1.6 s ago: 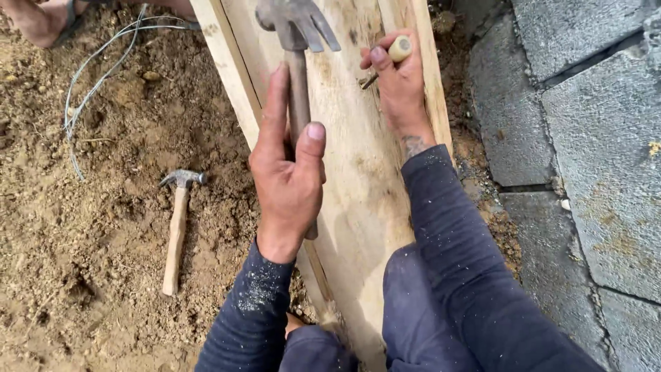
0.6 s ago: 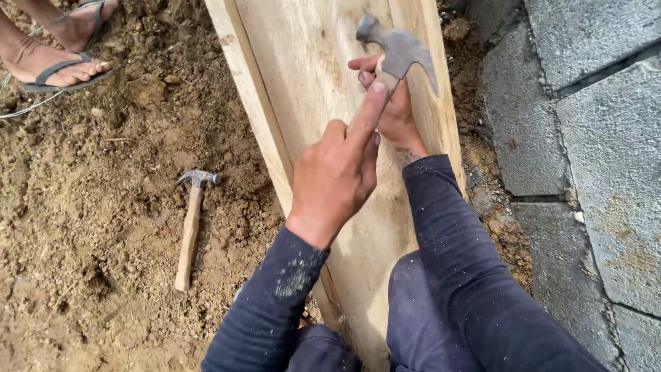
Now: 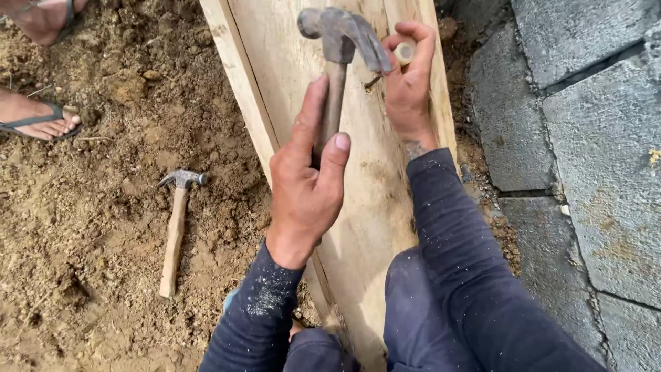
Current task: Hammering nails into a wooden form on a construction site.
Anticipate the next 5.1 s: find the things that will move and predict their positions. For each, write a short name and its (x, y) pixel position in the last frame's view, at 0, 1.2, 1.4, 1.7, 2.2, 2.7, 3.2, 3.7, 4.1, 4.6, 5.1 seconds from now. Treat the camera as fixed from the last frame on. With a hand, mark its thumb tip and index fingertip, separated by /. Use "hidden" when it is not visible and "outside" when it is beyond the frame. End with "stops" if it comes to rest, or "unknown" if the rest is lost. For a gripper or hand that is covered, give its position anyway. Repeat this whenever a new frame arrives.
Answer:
claw hammer with dark wooden handle: (333, 98) hidden hidden (191, 199) (224, 215) (270, 112) (305, 114) (272, 105) (184, 225) (245, 199) (310, 97)
chisel with cream-capped handle: (393, 62) (376, 70) (373, 71) (373, 68) (322, 83) (319, 82) (322, 97) (312, 95) (293, 131) (331, 78) hidden
right hand: (379, 48)/(396, 28) (410, 51)/(413, 41) (363, 70)/(371, 53) (361, 71)/(362, 59) (309, 93)/(318, 77) (310, 96)/(314, 76) (306, 98)/(313, 86) (302, 103)/(304, 89) (288, 116)/(288, 101) (322, 77)/(330, 76) (318, 80)/(333, 87)

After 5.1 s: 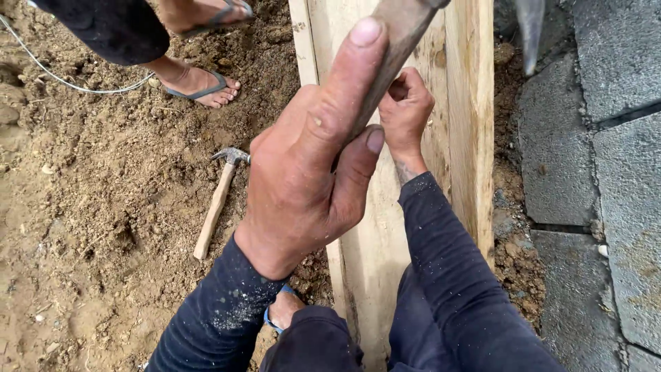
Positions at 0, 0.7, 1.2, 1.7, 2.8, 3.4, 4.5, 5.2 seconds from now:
claw hammer with dark wooden handle: (387, 62) (372, 77) (243, 133) (275, 121) (332, 48) (333, 89) (313, 132) (359, 67)
chisel with cream-capped handle: hidden hidden (372, 92) (386, 60) (366, 68) (361, 75) (379, 67) (373, 71)
left hand: (352, 147)/(342, 83) (358, 128)/(366, 68) (278, 164)/(215, 113) (298, 170)/(252, 122) (342, 108)/(354, 50) (323, 127)/(325, 68) (324, 182)/(295, 130) (345, 117)/(343, 57)
right hand: (375, 77)/(388, 85) (367, 77)/(373, 77) (359, 92)/(368, 86) (384, 65)/(387, 50) (363, 74)/(366, 65) (351, 85)/(361, 83) (370, 73)/(372, 60) (359, 79)/(364, 74)

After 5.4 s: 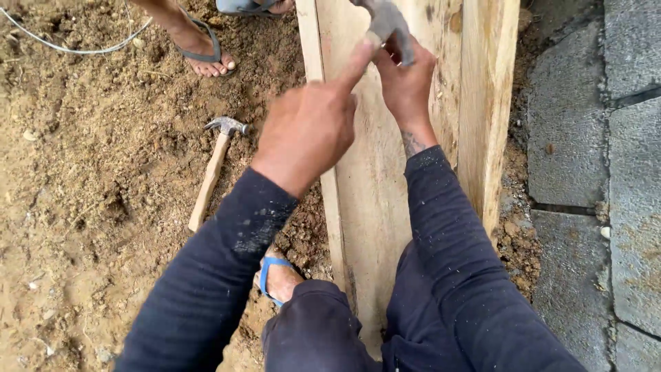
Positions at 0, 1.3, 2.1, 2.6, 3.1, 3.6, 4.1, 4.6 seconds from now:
claw hammer with dark wooden handle: (366, 57) (378, 70) (382, 55) (235, 113) (247, 87) (309, 92) (336, 74) (405, 41)
chisel with cream-capped handle: (395, 41) (419, 51) (386, 89) (399, 59) (430, 31) (402, 32) (386, 55) (393, 54)
left hand: (358, 95)/(369, 30) (345, 152)/(337, 75) (373, 122)/(378, 40) (267, 147)/(203, 97) (273, 140)/(214, 94) (327, 148)/(284, 95) (350, 140)/(307, 77) (375, 92)/(385, 15)
right hand: (374, 45)/(377, 36) (390, 50)/(407, 52) (378, 82)/(382, 71) (393, 54)/(404, 42) (435, 20)/(445, 1) (392, 38)/(397, 21) (383, 48)/(385, 34) (383, 49)/(390, 36)

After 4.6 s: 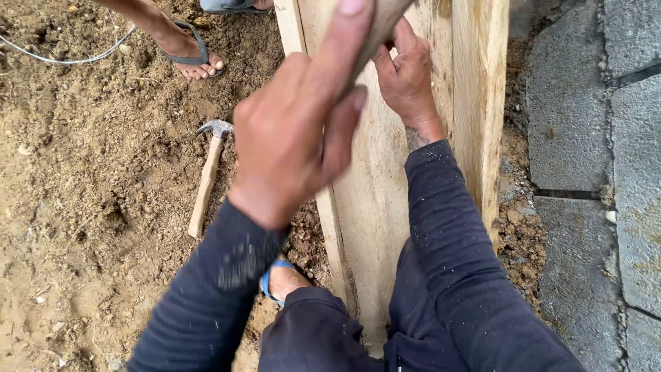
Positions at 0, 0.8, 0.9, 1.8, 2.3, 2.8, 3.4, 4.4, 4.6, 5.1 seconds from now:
claw hammer with dark wooden handle: (378, 26) (254, 82) (230, 104) (284, 91) (377, 98) (454, 118) (238, 84) (280, 85) (289, 86) (313, 87)
chisel with cream-capped handle: (375, 40) (386, 37) (383, 39) (387, 46) (378, 46) (373, 46) (368, 71) (372, 37) stops
left hand: (353, 84)/outside (285, 130)/(230, 70) (266, 143)/(203, 86) (305, 149)/(257, 94) (366, 153)/(392, 94) (364, 146)/(401, 95) (276, 132)/(220, 85) (301, 135)/(254, 81) (307, 140)/(264, 91) (325, 146)/(287, 87)
right hand: (364, 35)/(370, 21) (373, 41)/(377, 25) (381, 28)/(387, 14) (369, 48)/(378, 38) (366, 49)/(374, 37) (363, 51)/(372, 28) (356, 65)/(356, 48) (361, 37)/(376, 34) (358, 36)/(376, 36) (354, 43)/(369, 25)

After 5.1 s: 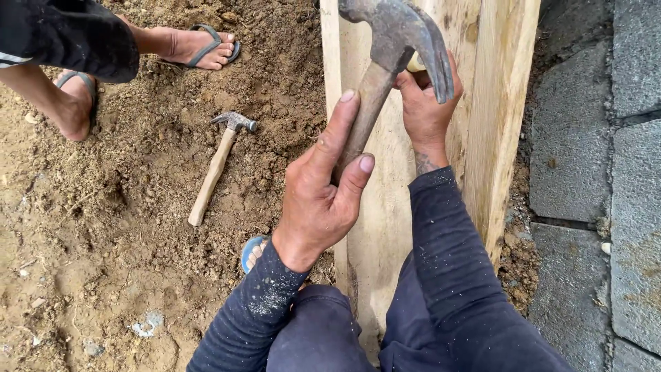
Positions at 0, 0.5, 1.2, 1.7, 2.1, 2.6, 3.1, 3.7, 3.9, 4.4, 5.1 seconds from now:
claw hammer with dark wooden handle: (370, 101) (413, 115) (365, 136) (283, 163) (292, 157) (255, 152) (269, 152) (281, 146) (297, 153) (304, 140) (351, 78)
chisel with cream-capped handle: (413, 65) (400, 69) (405, 62) (409, 56) (378, 84) (617, 37) (378, 78) (448, 44) (407, 28) (394, 39) (381, 51)
left hand: (369, 157)/(347, 98) (385, 154)/(392, 110) (367, 189)/(359, 137) (302, 195)/(262, 149) (309, 194)/(272, 144) (284, 184)/(241, 136) (298, 180)/(257, 133) (302, 179)/(266, 129) (317, 186)/(284, 136) (324, 171)/(289, 122) (350, 128)/(326, 66)
right hand: (394, 66)/(412, 52) (386, 71)/(404, 67) (387, 64)/(393, 48) (401, 56)/(405, 43) (370, 84)/(378, 61) (556, 33)/(596, 13) (376, 78)/(384, 75) (441, 35)/(448, 15) (402, 18)/(404, 7) unknown

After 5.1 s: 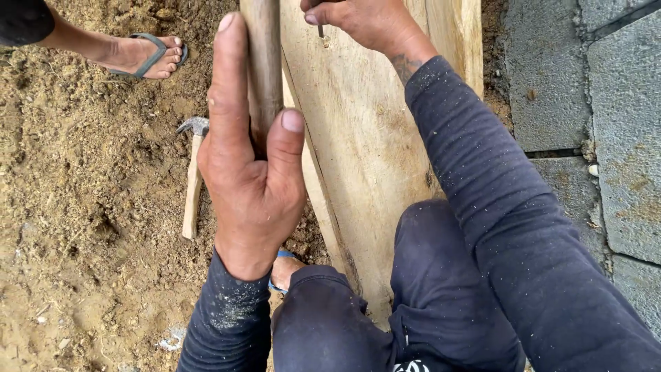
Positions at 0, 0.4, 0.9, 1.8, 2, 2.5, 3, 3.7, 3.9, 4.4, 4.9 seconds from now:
claw hammer with dark wooden handle: (264, 62) (252, 65) (285, 43) (260, 14) (289, 40) (200, 109) (231, 112) (244, 43) (280, 55) (204, 149) (237, 141)
chisel with cream-capped handle: (318, 16) (316, 16) (318, 23) (313, 4) outside outside (319, 3) (309, 20) (304, 33) (344, 10) (345, 10)
left hand: (285, 115)/(229, 56) (276, 105)/(205, 50) (291, 92)/(259, 29) (278, 85)/(245, 18) (285, 97)/(276, 32) (241, 158)/(178, 107) (266, 159)/(207, 110) (282, 105)/(258, 40) (281, 116)/(265, 56) (235, 179)/(178, 140) (266, 177)/(211, 136)
right hand: (308, 17)/(304, 10) (297, 8)/(309, 7) (302, 10)/(316, 14) (299, 15)/(317, 7) (311, 23)/outside outside (317, 13)/outside (307, 38)/(297, 25) (305, 44)/(298, 28) (328, 22)/outside (340, 14)/outside

